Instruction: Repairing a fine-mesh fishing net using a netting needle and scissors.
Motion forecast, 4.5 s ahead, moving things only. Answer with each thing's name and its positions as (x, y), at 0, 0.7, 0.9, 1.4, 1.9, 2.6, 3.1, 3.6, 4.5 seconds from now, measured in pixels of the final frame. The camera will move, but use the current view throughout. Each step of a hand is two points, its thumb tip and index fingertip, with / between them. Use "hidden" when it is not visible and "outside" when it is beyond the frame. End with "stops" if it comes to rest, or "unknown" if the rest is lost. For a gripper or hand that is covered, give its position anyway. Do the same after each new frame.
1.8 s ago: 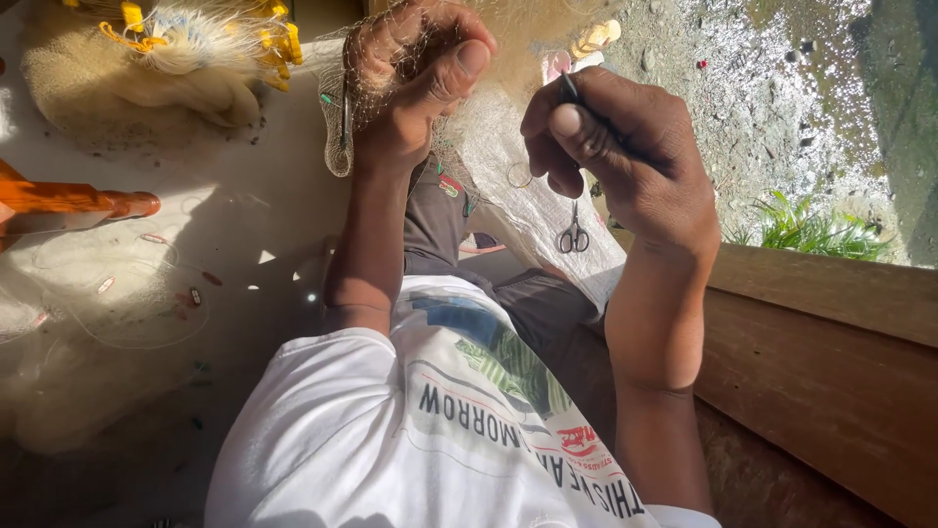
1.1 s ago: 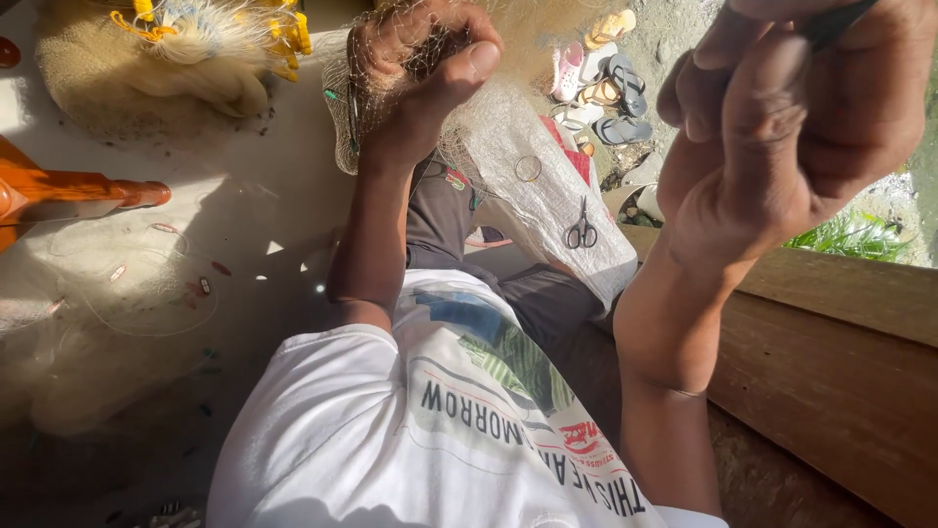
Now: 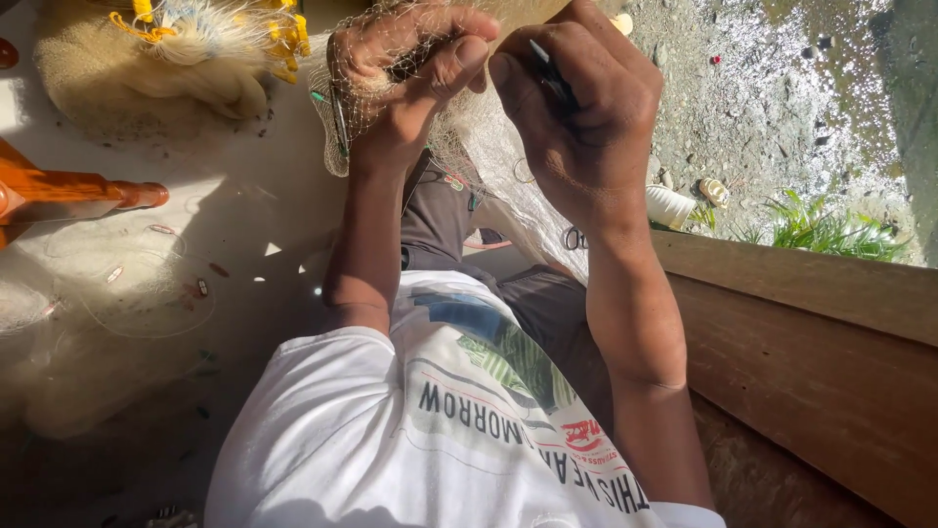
dark netting needle: (551, 73) (611, 124) (618, 143) (620, 167) (627, 183) (598, 122) (506, 58) (511, 52) (454, 209)
fine-mesh fishing net: (428, 62) (427, 55) (421, 59) (418, 64) (412, 60) (409, 66) (414, 72) (422, 62) (430, 57)
left hand: (483, 50)/(488, 34) (474, 45)/(484, 38) (478, 47)/(485, 38) (480, 45)/(488, 42) (469, 43)/(477, 37) (465, 52)/(470, 46) (471, 67)/(478, 59) (478, 61)/(488, 58) (479, 57)/(487, 48)
right hand: (490, 64)/(501, 68) (543, 113)/(552, 113) (561, 135)/(564, 136) (565, 160)/(568, 157) (575, 178)/(580, 172) (588, 138)/(580, 72) (503, 79)/(497, 47) (510, 67)/(516, 42) (454, 223)/(460, 192)

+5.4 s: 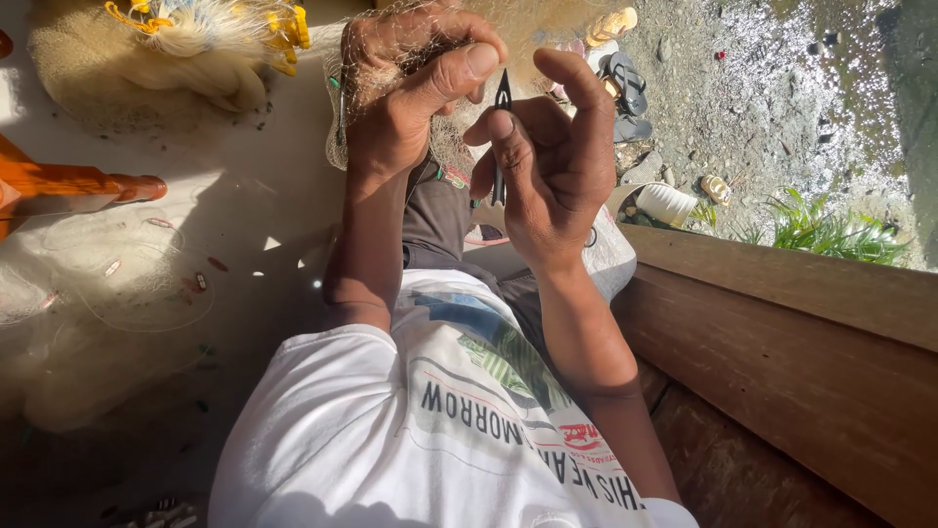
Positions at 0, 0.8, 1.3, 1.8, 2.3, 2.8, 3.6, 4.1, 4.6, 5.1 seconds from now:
dark netting needle: (501, 132) (504, 122) (555, 126) (547, 145) (579, 149) (599, 225) (584, 249) (579, 265) (632, 237) (707, 154)
fine-mesh fishing net: (434, 59) (436, 61) (440, 63) (442, 67) (441, 77) (441, 74) (446, 72) (439, 78) (430, 78) (431, 71)
left hand: (483, 61)/(500, 55) (485, 60)/(500, 52) (491, 61)/(502, 53) (501, 70)/(506, 63) (505, 82)/(507, 80) (506, 83)/(510, 80) (504, 80)/(506, 78) (492, 82)/(493, 81) (483, 83)/(483, 64) (475, 79)/(484, 57)
right hand: (500, 124)/(548, 58) (507, 121)/(529, 59) (561, 162)/(570, 121) (540, 150)/(542, 117) (563, 198)/(555, 160) (623, 222)/(620, 192) (549, 241)/(545, 217) (545, 266)/(536, 243) (611, 232)/(601, 228) (674, 154)/(671, 157)

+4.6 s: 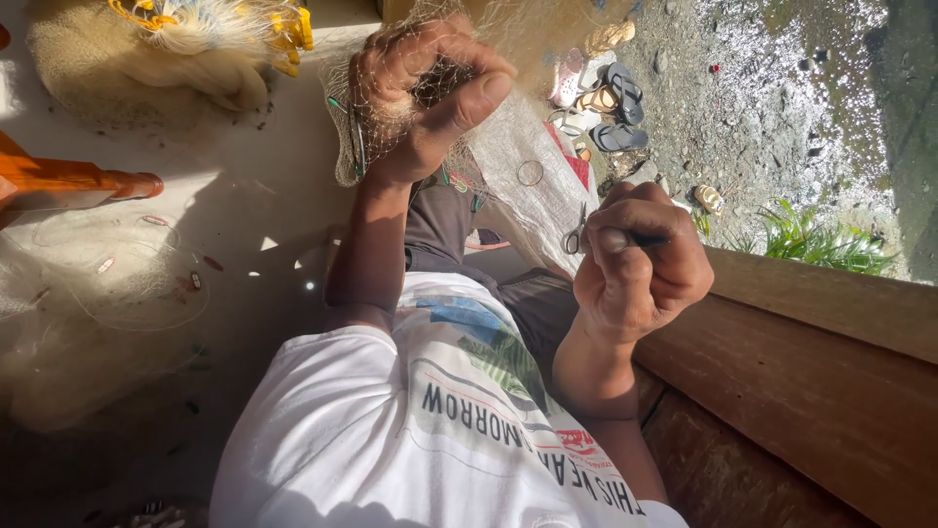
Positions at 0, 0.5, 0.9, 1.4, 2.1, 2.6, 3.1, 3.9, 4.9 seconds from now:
dark netting needle: (642, 239) (719, 157) (615, 245) (476, 123) (717, 234) (491, 13) (542, 125) (489, 33) (510, 32)
fine-mesh fishing net: (443, 76) (445, 69) (454, 68) (493, 31) (477, 36) (469, 16) (470, 16) (465, 35) (457, 61)
left hand: (496, 82)/(496, 63) (488, 78)/(498, 56) (512, 89)/(513, 59) (530, 109)/(526, 90) (471, 34)/(476, 17) outside (431, 0)/outside (443, 13)/(451, 4) (454, 27)/(465, 12)
right hand: (620, 233)/(611, 229) (685, 157)/(683, 160) (586, 253)/(574, 236) (426, 148)/(432, 70) (689, 241)/(677, 231) (501, 27)/outside (551, 138)/(534, 110) (496, 36)/(479, 12) (520, 47)/(526, 45)

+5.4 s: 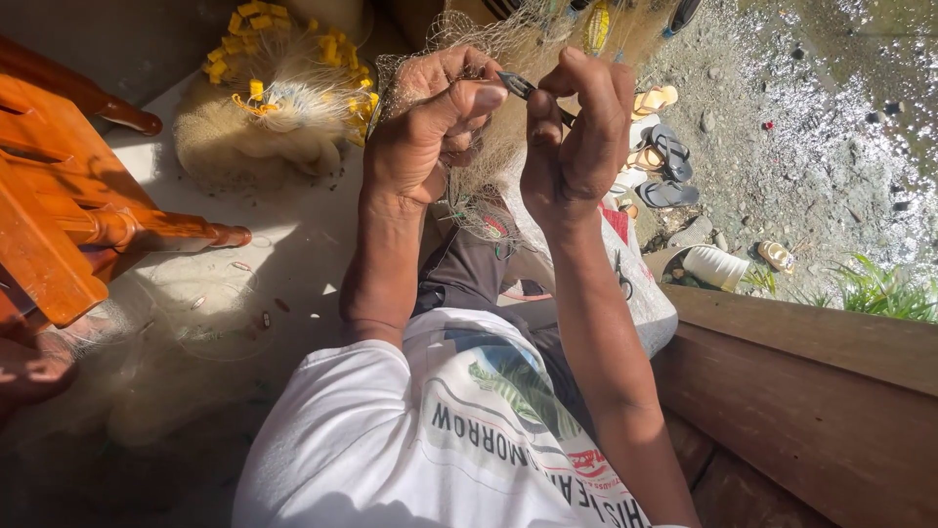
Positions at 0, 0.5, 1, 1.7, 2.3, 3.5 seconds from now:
dark netting needle: (536, 98) (524, 94) (549, 125) (539, 160) (522, 116) (509, 108)
left hand: (490, 97)/(493, 86) (486, 110)/(506, 102) (503, 94)/(502, 91) (492, 105)/(484, 92) (488, 105)/(493, 94) (482, 106)/(493, 102)
right hand: (538, 93)/(562, 65) (528, 107)/(576, 56) (553, 167)/(575, 152) (538, 167)/(533, 149) (523, 133)/(521, 109) (512, 118)/(519, 111)

